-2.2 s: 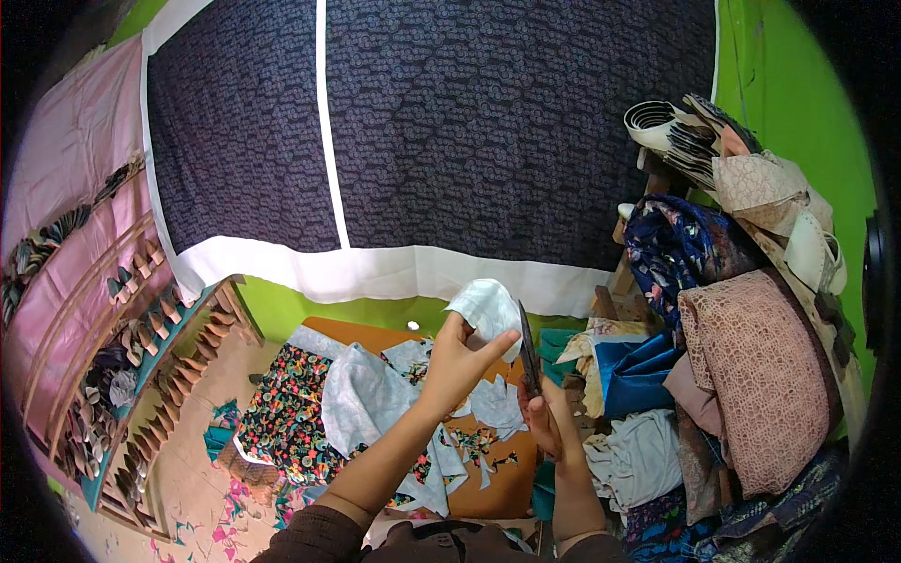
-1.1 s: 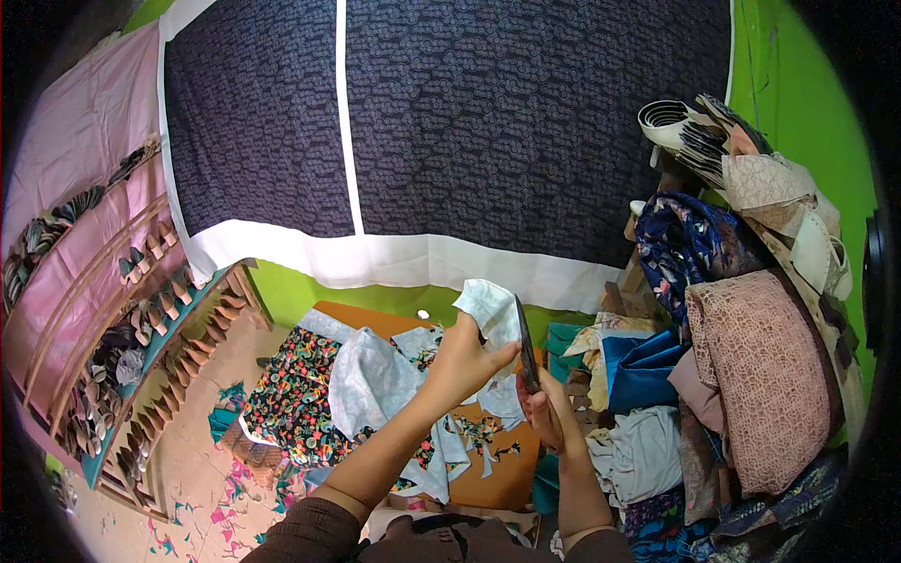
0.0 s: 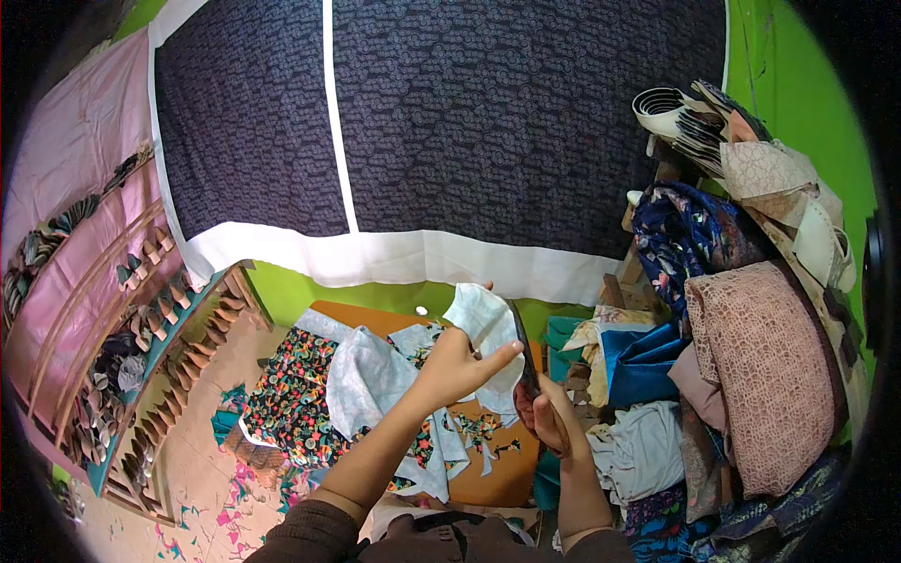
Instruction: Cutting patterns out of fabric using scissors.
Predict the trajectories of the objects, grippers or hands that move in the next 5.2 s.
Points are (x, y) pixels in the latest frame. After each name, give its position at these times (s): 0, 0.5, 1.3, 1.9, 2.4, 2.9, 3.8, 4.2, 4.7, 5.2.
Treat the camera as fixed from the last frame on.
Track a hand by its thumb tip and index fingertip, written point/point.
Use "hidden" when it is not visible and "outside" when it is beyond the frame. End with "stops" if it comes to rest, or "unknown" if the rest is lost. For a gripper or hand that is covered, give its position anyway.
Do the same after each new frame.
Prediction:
large metal scissors: (529, 370) (522, 372) (522, 371) (523, 369) (524, 371) (517, 374) (518, 375) (522, 377) (506, 389) (484, 404)
large floral fabric with pale blue reverse: (366, 391) (366, 387) (368, 387) (367, 385) (366, 386) (362, 387) (365, 388) (371, 386) (362, 383) (353, 377)
left hand: (512, 348)/(493, 295) (505, 344)/(467, 279) (505, 355)/(458, 271) (507, 360)/(465, 274) (500, 342)/(461, 275) (494, 351)/(451, 281) (500, 356)/(448, 278) (497, 360)/(451, 280) (481, 346)/(472, 333) (436, 350)/(434, 349)
right hand: (538, 399)/(519, 387) (533, 399)/(518, 396) (517, 393)/(517, 391) (540, 390)/(516, 393) (526, 397)/(518, 391) (528, 398)/(511, 392) (529, 397)/(516, 394) (522, 385)/(517, 396) (498, 401)/(493, 388) (475, 418)/(468, 408)

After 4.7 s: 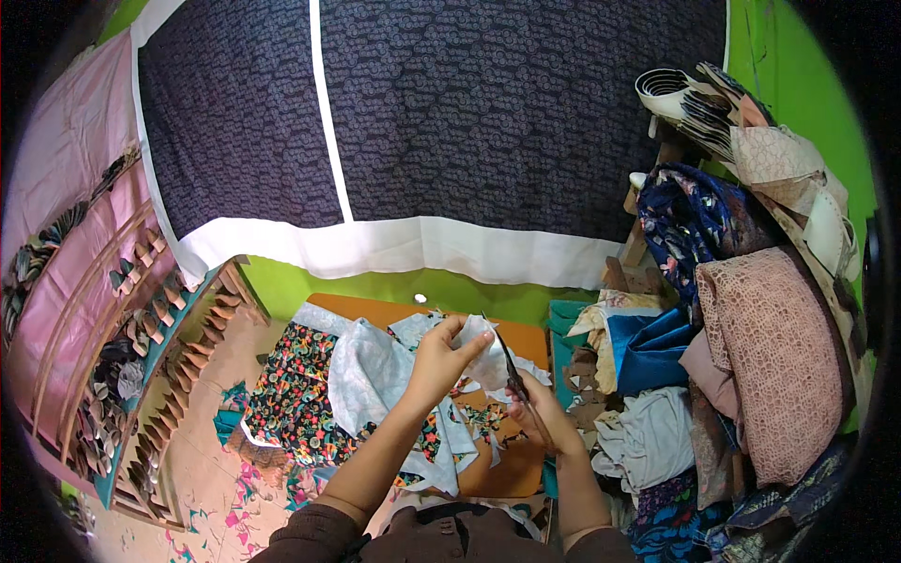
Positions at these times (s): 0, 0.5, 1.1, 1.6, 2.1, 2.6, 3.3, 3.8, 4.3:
large metal scissors: (515, 380) (493, 396) (495, 432) (457, 430) (429, 436) (444, 423) (441, 419) (438, 420) (432, 422)
large floral fabric with pale blue reverse: (366, 381) (355, 374) (342, 375) stops
left hand: (489, 338)/(478, 323) (441, 342)/(438, 342) (402, 373)/(402, 364) (392, 372)/(391, 364) (407, 378)/(399, 358) (432, 400)/(421, 377) (435, 398)/(421, 368) (428, 402)/(412, 367) (426, 394)/(421, 395)
right hand: (507, 393)/(501, 380) (484, 411)/(477, 401) (488, 434)/(478, 441) (454, 444)/(451, 441) (426, 445)/(418, 444) (441, 435)/(437, 421) (446, 440)/(437, 433) (447, 436)/(430, 431) (437, 441)/(424, 432)

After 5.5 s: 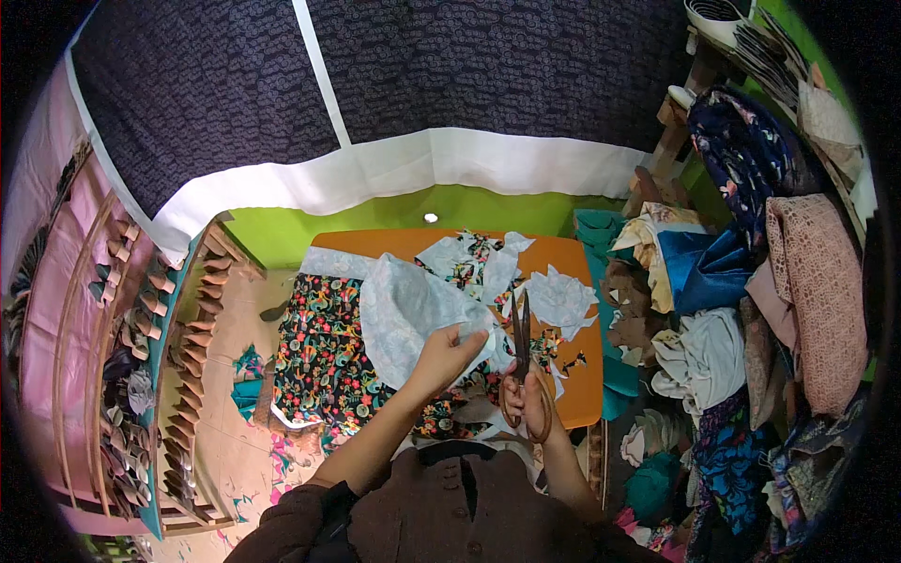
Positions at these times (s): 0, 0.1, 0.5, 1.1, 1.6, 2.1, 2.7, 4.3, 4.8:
large metal scissors: (522, 363) (525, 361) (532, 354) (545, 306) (528, 300) (536, 326) (534, 324) (509, 365) (516, 366)
left hand: (487, 334)/(481, 349) (483, 331)/(479, 349) (471, 334)/(478, 339) (485, 374)/(485, 376) (501, 374)/(500, 373) (488, 351)/(481, 355) (487, 345)/(478, 343) (492, 335)/(478, 345) (499, 339)/(487, 347)
right hand: (529, 370)/(511, 375) (523, 368)/(511, 375) (507, 375)/(515, 363) (533, 336)/(534, 320) (506, 312)/(514, 296) (511, 346)/(519, 329) (521, 354)/(524, 333) (527, 389)/(501, 379) (532, 384)/(507, 381)

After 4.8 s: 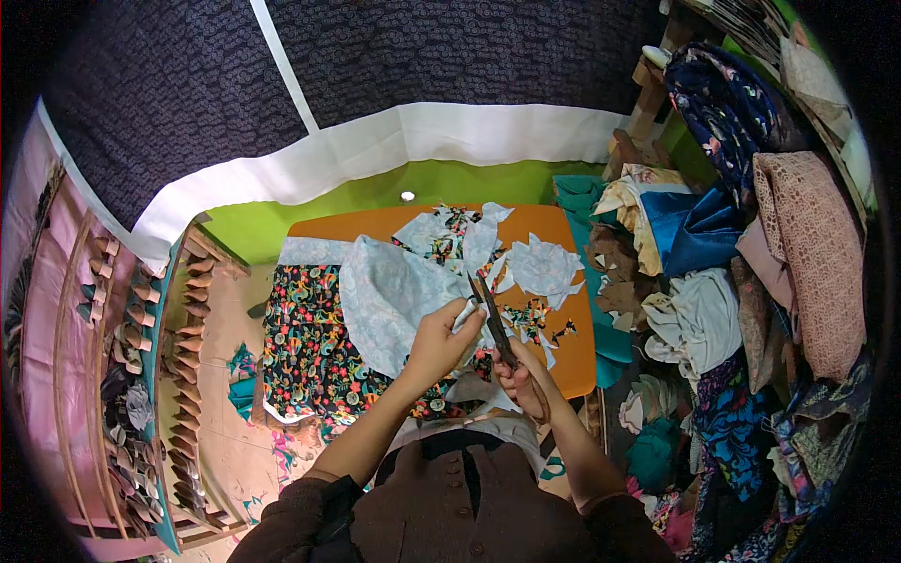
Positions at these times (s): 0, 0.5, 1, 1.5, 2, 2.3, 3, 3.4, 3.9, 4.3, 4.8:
large metal scissors: (501, 341) (502, 344) (513, 337) (501, 304) (510, 301) (514, 298) (526, 351) (523, 365) (510, 362) (499, 360) (494, 363)
large floral fabric with pale blue reverse: (376, 314) (375, 313) (376, 314) (376, 315) (379, 308) (384, 311) (392, 305) (393, 308) (391, 307) (385, 307) (382, 311)
left hand: (481, 313)/(471, 323) (479, 315)/(473, 322) (483, 329)/(474, 324) (491, 371)/(479, 319) (444, 325)/(439, 324) (479, 351)/(488, 363) (491, 334)/(485, 335) (499, 342)/(483, 352) (493, 343)/(470, 353) (486, 348)/(459, 353) (474, 357)/(451, 357)
right hand: (519, 358)/(494, 356) (515, 355)/(496, 360) (515, 347)/(501, 354) (481, 330)/(489, 316) (488, 322)/(494, 307) (493, 319)/(501, 307) (535, 360)/(516, 360) (538, 372)/(515, 380) (524, 375)/(505, 380) (519, 378)/(497, 382) (521, 370)/(492, 382)

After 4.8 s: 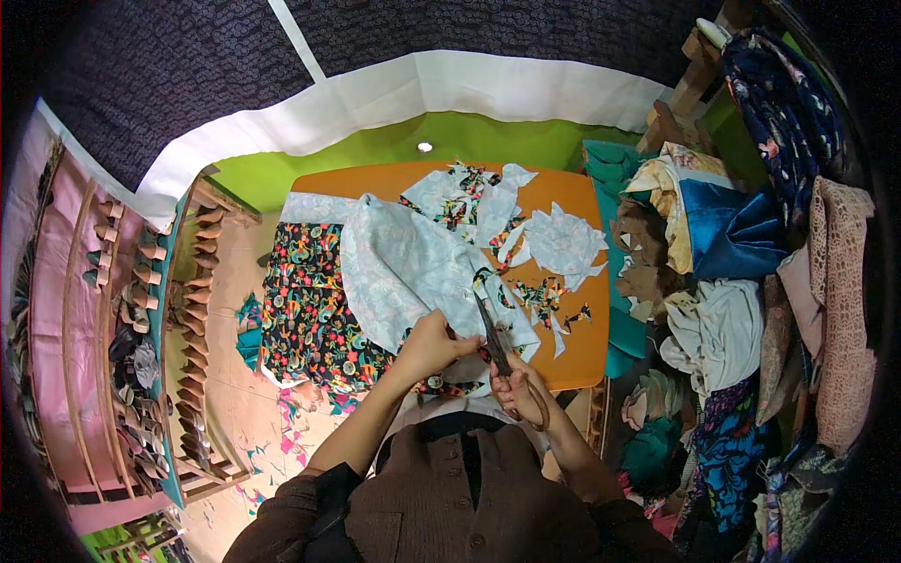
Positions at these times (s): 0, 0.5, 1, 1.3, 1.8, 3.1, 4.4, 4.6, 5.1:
large metal scissors: (497, 352) (495, 352) (501, 354) (498, 356) (489, 365) (529, 360) (559, 357) stops
large floral fabric with pale blue reverse: (381, 281) (378, 282) (374, 283) (376, 283) (371, 287) (388, 284) (401, 288) stops
left hand: (477, 340)/(453, 336) (473, 325)/(461, 330) (469, 331)/(458, 338) (469, 335)/(459, 343) (466, 349)/(454, 357) (501, 332)/(482, 351) (534, 335)/(518, 352) stops
right hand: (524, 368)/(493, 369) (503, 364)/(490, 363) (509, 361)/(501, 373) (511, 356)/(497, 372) (498, 372)/(491, 381) (561, 365)/(522, 379) (587, 358)/(553, 376) (586, 358)/(552, 375) (580, 357)/(549, 369)

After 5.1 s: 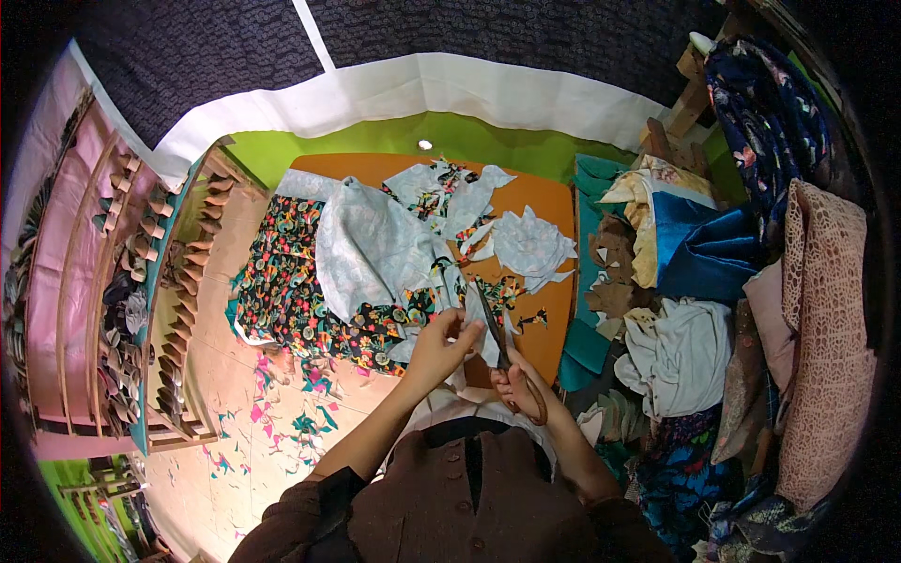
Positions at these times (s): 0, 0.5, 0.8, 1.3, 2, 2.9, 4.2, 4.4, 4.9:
large metal scissors: (501, 349) (502, 352) (504, 352) (506, 355) (514, 345) (514, 337) (468, 340) (470, 342) (462, 357)
left hand: (478, 325)/(462, 338) (481, 328)/(464, 344) (486, 329)/(471, 349) (492, 337)/(476, 351) (488, 326)/(484, 325) (493, 323)/(482, 333) (438, 308)/(434, 309) (401, 289)/(404, 281) (388, 305)/(399, 290)
right hand: (517, 352)/(490, 362) (520, 374)/(494, 366) (528, 360)/(495, 367) (531, 361)/(498, 373) (524, 361)/(499, 357) (536, 360)/(502, 362) (484, 343)/(452, 362) (493, 343)/(463, 362) (479, 359)/(455, 379)

